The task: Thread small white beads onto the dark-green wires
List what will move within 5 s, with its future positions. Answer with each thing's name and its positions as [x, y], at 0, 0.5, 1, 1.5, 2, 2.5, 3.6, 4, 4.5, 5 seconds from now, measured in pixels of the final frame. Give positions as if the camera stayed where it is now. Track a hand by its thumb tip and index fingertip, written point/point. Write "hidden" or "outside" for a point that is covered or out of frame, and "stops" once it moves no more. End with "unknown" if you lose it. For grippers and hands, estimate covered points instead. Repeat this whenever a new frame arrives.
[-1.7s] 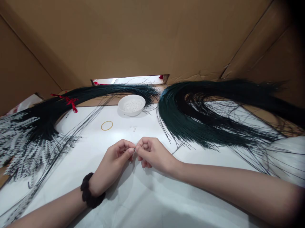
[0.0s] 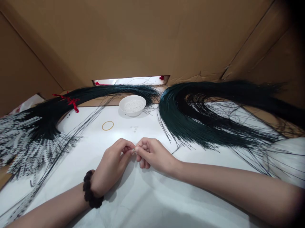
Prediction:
left hand: [132, 150]/[135, 151] [132, 150]/[134, 152] [133, 150]/[136, 152] [133, 149]/[134, 152] [134, 149]/[133, 155] [133, 150]/[134, 155] [131, 127]/[130, 131] [133, 147]/[133, 151] [132, 147]/[136, 150] [134, 149]/[136, 152]
right hand: [136, 148]/[136, 154] [136, 149]/[137, 153] [135, 149]/[135, 152] [134, 149]/[136, 153] [134, 149]/[135, 154] [140, 155]/[136, 153] [137, 152]/[137, 152] [137, 154]/[136, 155] [136, 152]/[136, 155] [135, 152]/[136, 156]

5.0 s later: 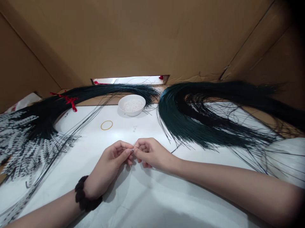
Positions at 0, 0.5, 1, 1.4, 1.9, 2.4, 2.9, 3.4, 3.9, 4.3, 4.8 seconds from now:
left hand: [133, 149]/[136, 152] [135, 149]/[136, 153] [134, 150]/[137, 153] [134, 150]/[135, 153] [133, 152]/[135, 153] [130, 152]/[130, 153] [127, 143]/[130, 144] [134, 130]/[135, 134] [133, 149]/[135, 153] stops

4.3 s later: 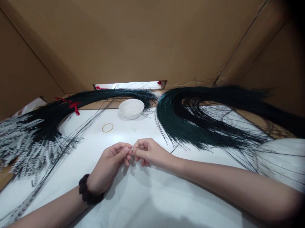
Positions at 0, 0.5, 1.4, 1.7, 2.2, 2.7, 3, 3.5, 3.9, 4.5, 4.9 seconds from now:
dark-green wire: [132, 150] [132, 150] [132, 151] [132, 151] [132, 152] [132, 152] [132, 154] [131, 154] [130, 154] [130, 156] [130, 151]
left hand: [132, 148]/[134, 150] [132, 149]/[134, 151] [132, 150]/[134, 153] [133, 150]/[135, 155] [136, 152]/[135, 154] [134, 152]/[134, 153] [132, 154]/[134, 153] [130, 153]/[134, 153] [130, 153]/[133, 155] [126, 153]/[129, 154] [125, 150]/[130, 149]

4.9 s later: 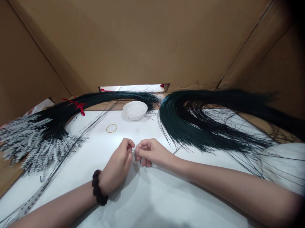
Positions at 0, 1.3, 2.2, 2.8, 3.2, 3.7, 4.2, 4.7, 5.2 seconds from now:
left hand: [129, 150]/[134, 149] [135, 147]/[136, 151] [135, 148]/[138, 152] [135, 149]/[137, 152] [135, 149]/[136, 152] [136, 149]/[138, 153] [135, 150]/[135, 153] [135, 153]/[137, 153] [133, 152]/[138, 151]

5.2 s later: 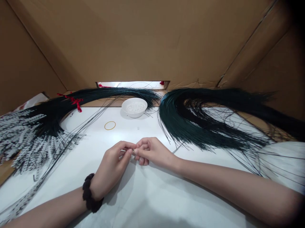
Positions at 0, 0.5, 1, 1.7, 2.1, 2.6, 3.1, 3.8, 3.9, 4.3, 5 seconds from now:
small white bead: [138, 129] [138, 129] [138, 129] [133, 141] [129, 150] [130, 151] stops
left hand: [133, 150]/[138, 149] [132, 151]/[133, 151] [129, 139]/[132, 137] [135, 127]/[137, 131] [129, 148]/[130, 152] [131, 149]/[134, 151] [133, 150]/[136, 151] [134, 151]/[137, 152] [134, 151]/[138, 152] [134, 150]/[137, 152] [134, 150]/[135, 152]
right hand: [134, 152]/[134, 153] [136, 154]/[136, 154] [137, 153]/[136, 154] [137, 151]/[137, 156] [135, 152]/[137, 158] [139, 157]/[137, 160] stops

